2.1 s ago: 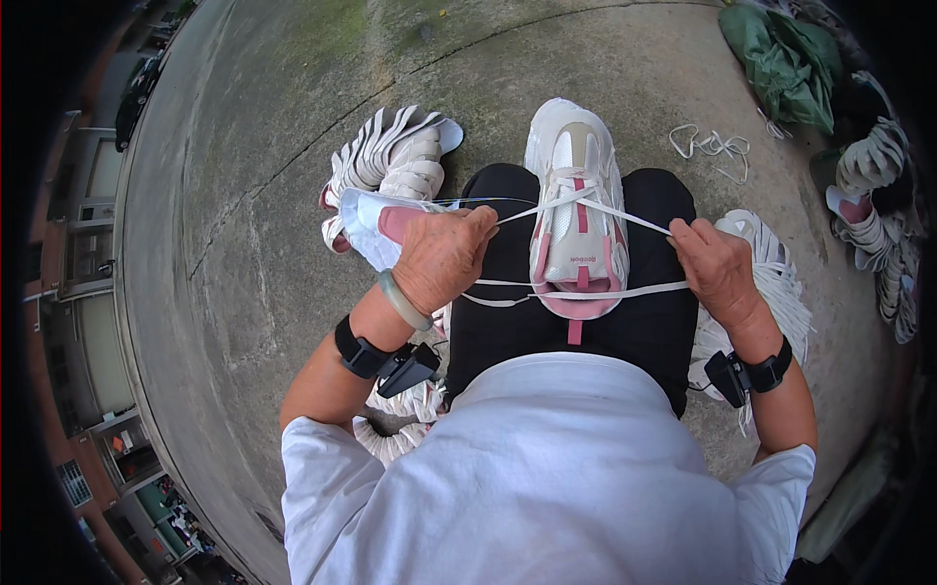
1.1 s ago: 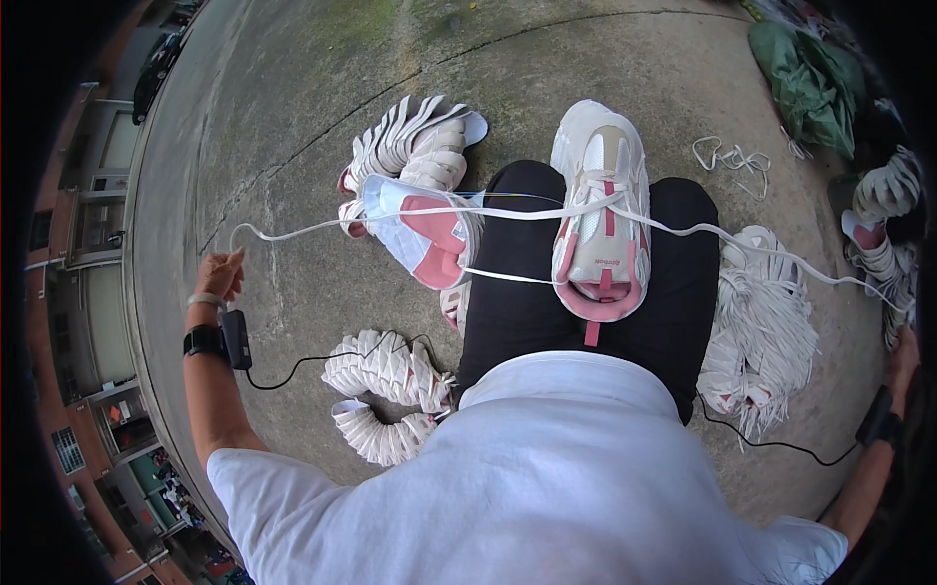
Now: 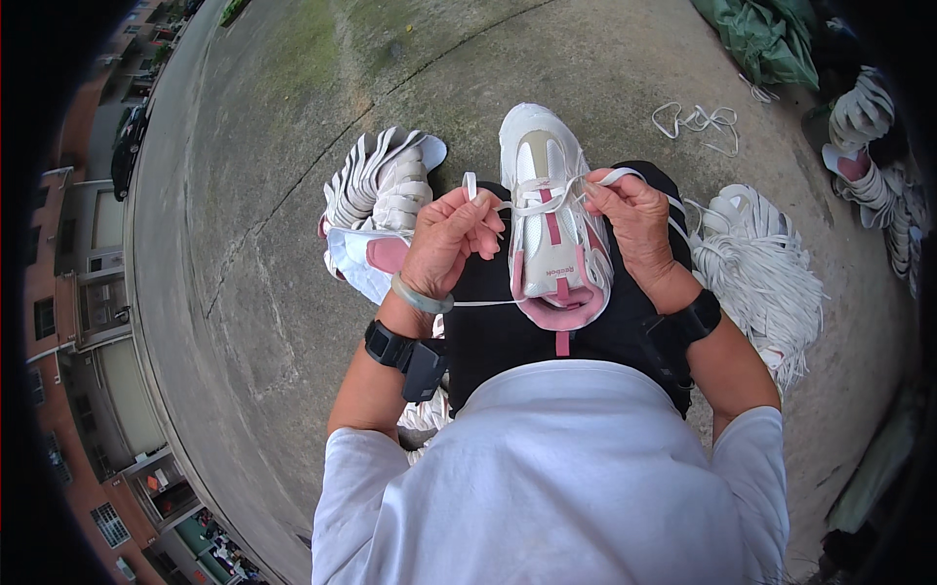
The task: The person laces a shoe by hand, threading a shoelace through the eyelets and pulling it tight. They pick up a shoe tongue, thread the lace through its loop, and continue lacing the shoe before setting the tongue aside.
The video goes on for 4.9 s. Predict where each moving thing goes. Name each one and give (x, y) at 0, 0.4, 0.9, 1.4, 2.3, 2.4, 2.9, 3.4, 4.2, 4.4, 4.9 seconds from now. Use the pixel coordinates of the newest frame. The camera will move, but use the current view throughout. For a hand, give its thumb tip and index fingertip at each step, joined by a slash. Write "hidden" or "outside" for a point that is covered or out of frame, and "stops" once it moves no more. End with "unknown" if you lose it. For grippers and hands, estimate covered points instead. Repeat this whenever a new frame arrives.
left hand: (479, 195)/(500, 203) (481, 215)/(498, 224) (493, 223)/(495, 232) (510, 200)/(511, 200) (534, 206)/(511, 209) (535, 226)/(507, 217) (512, 231)/(525, 202) (524, 232)/(527, 199) (500, 199)/(503, 192) (473, 172)/(499, 187) (513, 183)/(517, 184)
right hand: (590, 189)/(585, 183) (587, 193)/(584, 185) (578, 200)/(585, 198) (570, 232)/(554, 213) (574, 221)/(564, 194) (572, 222)/(561, 199) (539, 221)/(544, 215) (691, 265)/(698, 274) (626, 249)/(627, 223) (600, 247)/(602, 226) (719, 297)/(721, 290)

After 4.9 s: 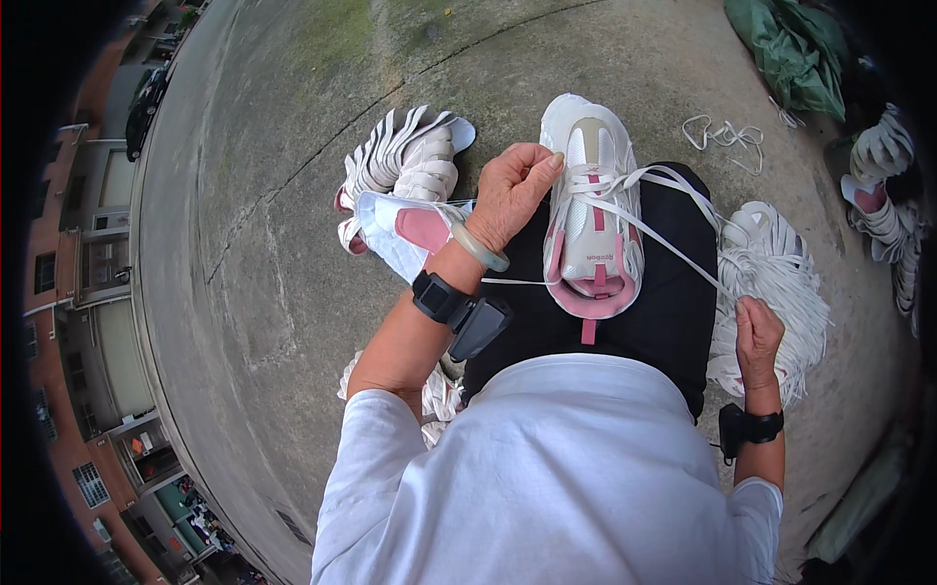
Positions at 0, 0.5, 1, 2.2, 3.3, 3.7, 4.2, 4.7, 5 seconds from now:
white shoelace: (597, 195) (616, 182) (616, 183) (587, 196) (601, 200) (597, 206) (598, 205) stops
left hand: (560, 165)/(562, 168) (605, 202)/(606, 189) (599, 202)/(600, 190) (404, 254)/(398, 248) (533, 252)/(537, 252) (453, 314)/(461, 311) (408, 314)/(422, 301) (428, 254)/(426, 244) (442, 265)/(446, 264)
right hand: (740, 304)/(742, 297) (605, 226)/(619, 183) (626, 210)/(622, 198) (616, 186)/(616, 175) (646, 186)/(643, 169) (625, 203)/(625, 199) (616, 238)/(632, 217) (629, 219)/(633, 204) (626, 230)/(637, 204)

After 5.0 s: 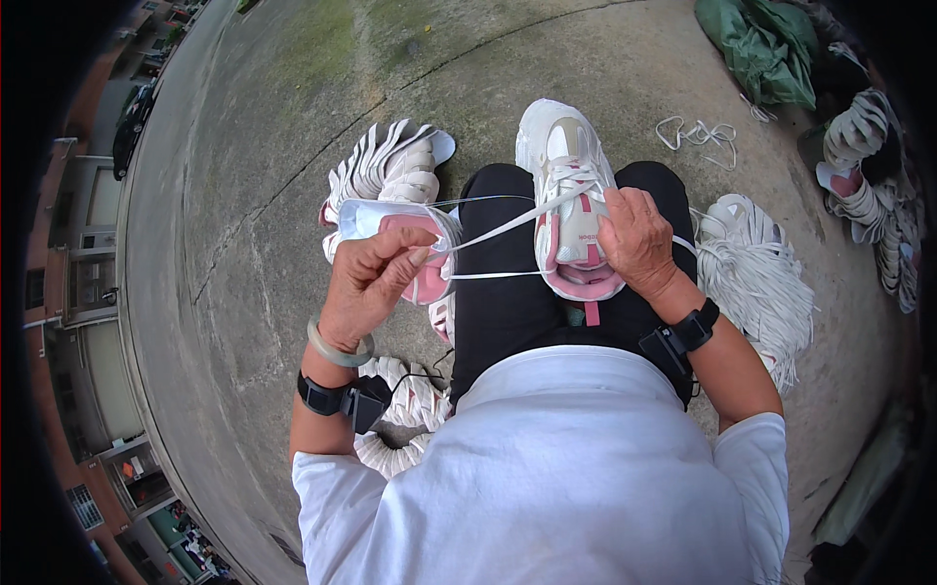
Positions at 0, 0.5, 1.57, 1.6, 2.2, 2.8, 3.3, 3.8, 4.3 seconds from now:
left hand: (424, 257)/(428, 256) (367, 259)/(372, 248) (362, 298)/(355, 319) (412, 298)/(400, 320) (515, 157)/(523, 179) (524, 193)/(528, 193) (523, 195)/(526, 189) (531, 193)/(529, 183) (542, 190)/(533, 185)
right hand: (601, 220)/(610, 194) (653, 209)/(655, 206) (773, 268)/(767, 280) (725, 271)/(720, 284) (616, 171)/(606, 168) (613, 183)/(613, 174) (607, 182)/(611, 174) (605, 197)/(607, 184) (608, 191)/(621, 196)

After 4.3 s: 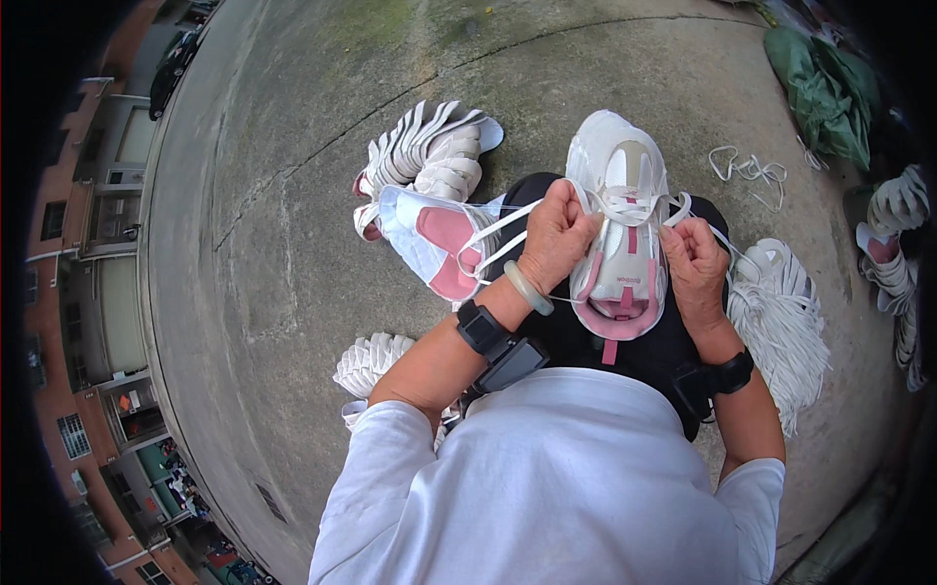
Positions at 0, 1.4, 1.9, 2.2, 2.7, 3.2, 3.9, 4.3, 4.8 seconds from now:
white shoelace: (625, 206) (655, 216) (618, 220) (626, 227) (628, 227) (649, 222) (654, 231) (626, 229) (619, 229)
left hand: (598, 214)/(589, 207) (612, 250)/(617, 219) (565, 182)/(547, 167) (548, 179)/(536, 154) (584, 231)/(593, 218) (630, 232)/(631, 222) (638, 238)/(643, 226) (545, 246)/(547, 241) (390, 288)/(384, 276)
right hand: (663, 231)/(674, 239) (814, 339)/(811, 346) (676, 261)/(685, 239) (659, 262)/(668, 247) (781, 325)/(779, 325) (636, 281)/(666, 233) (658, 251)/(656, 222) (656, 267)/(663, 232) (648, 269)/(660, 239)

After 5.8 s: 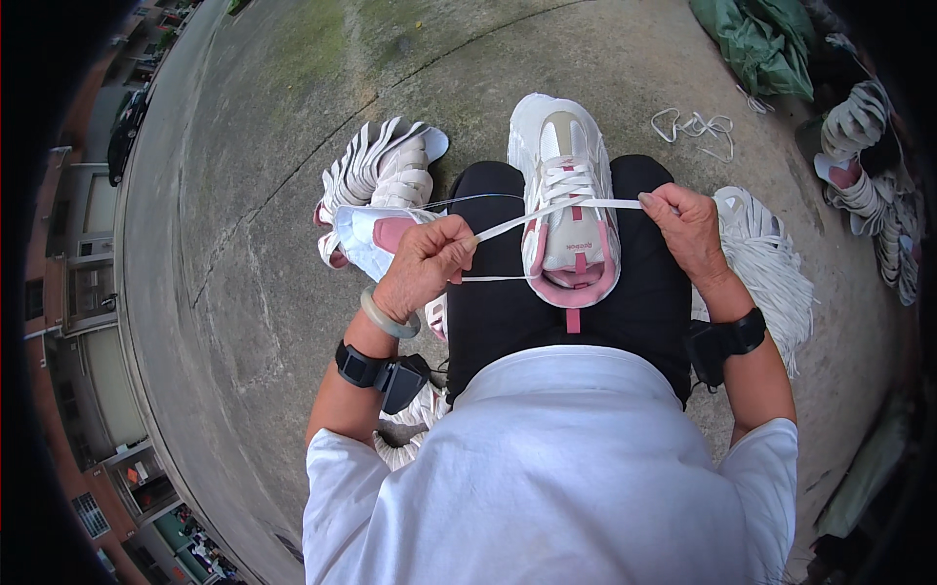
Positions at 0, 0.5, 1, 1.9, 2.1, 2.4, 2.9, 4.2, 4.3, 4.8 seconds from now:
white shoelace: (570, 196) (568, 197) (566, 198) (563, 181) (566, 180) (567, 181) (568, 181) (570, 184) (568, 182) (561, 179)
left hand: (475, 241)/(472, 258) (397, 259)/(398, 246) (254, 309)/(251, 313) (510, 165)/(517, 182) (500, 176)/(509, 192) (499, 187)/(507, 203) (510, 205)/(510, 205) (563, 238)/(530, 212) (568, 246)/(537, 204) (548, 231)/(542, 206)
right hand: (639, 202)/(649, 214) (708, 242)/(708, 224) (877, 275)/(879, 264) (614, 163)/(602, 156) (613, 176)/(607, 162) (613, 177)/(614, 169) (607, 192)/(612, 187) (600, 218)/(617, 215) (589, 220)/(597, 214) (574, 223)/(581, 219)

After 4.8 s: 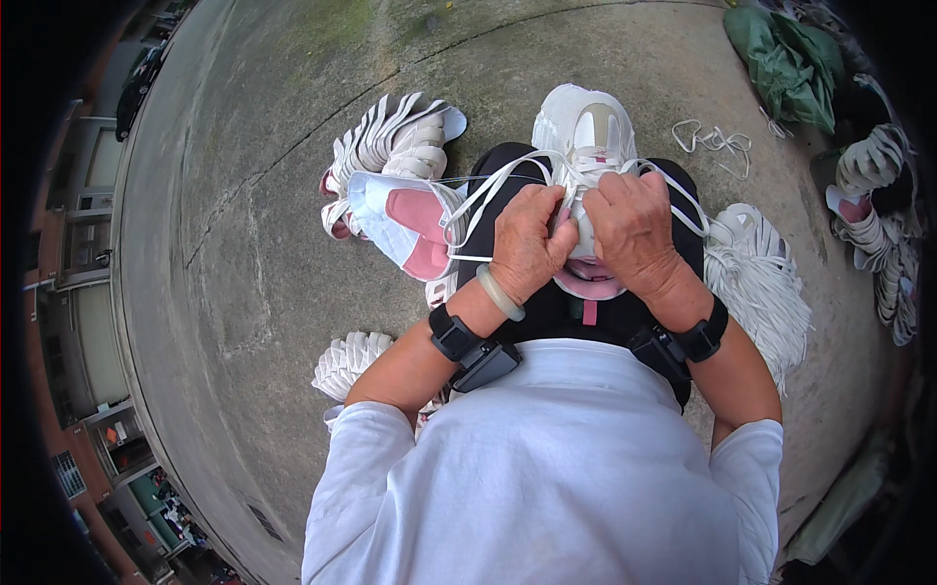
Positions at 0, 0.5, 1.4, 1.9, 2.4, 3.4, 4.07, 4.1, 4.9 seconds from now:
left hand: (566, 220)/(562, 195) (660, 259)/(657, 250) (556, 220)/(562, 208) (561, 218)/(577, 200) (572, 207)/(583, 198) (581, 202)/(587, 187) (553, 174)/(559, 161) (552, 174)/(557, 161) (501, 181)/(503, 166)
right hand: (595, 214)/(602, 211) (683, 265)/(690, 261) (606, 235)/(607, 211) (599, 218)/(599, 201) (609, 212)/(603, 195) (611, 209)/(612, 183) (629, 213)/(637, 194) (623, 215)/(632, 193) (616, 204)/(626, 199)

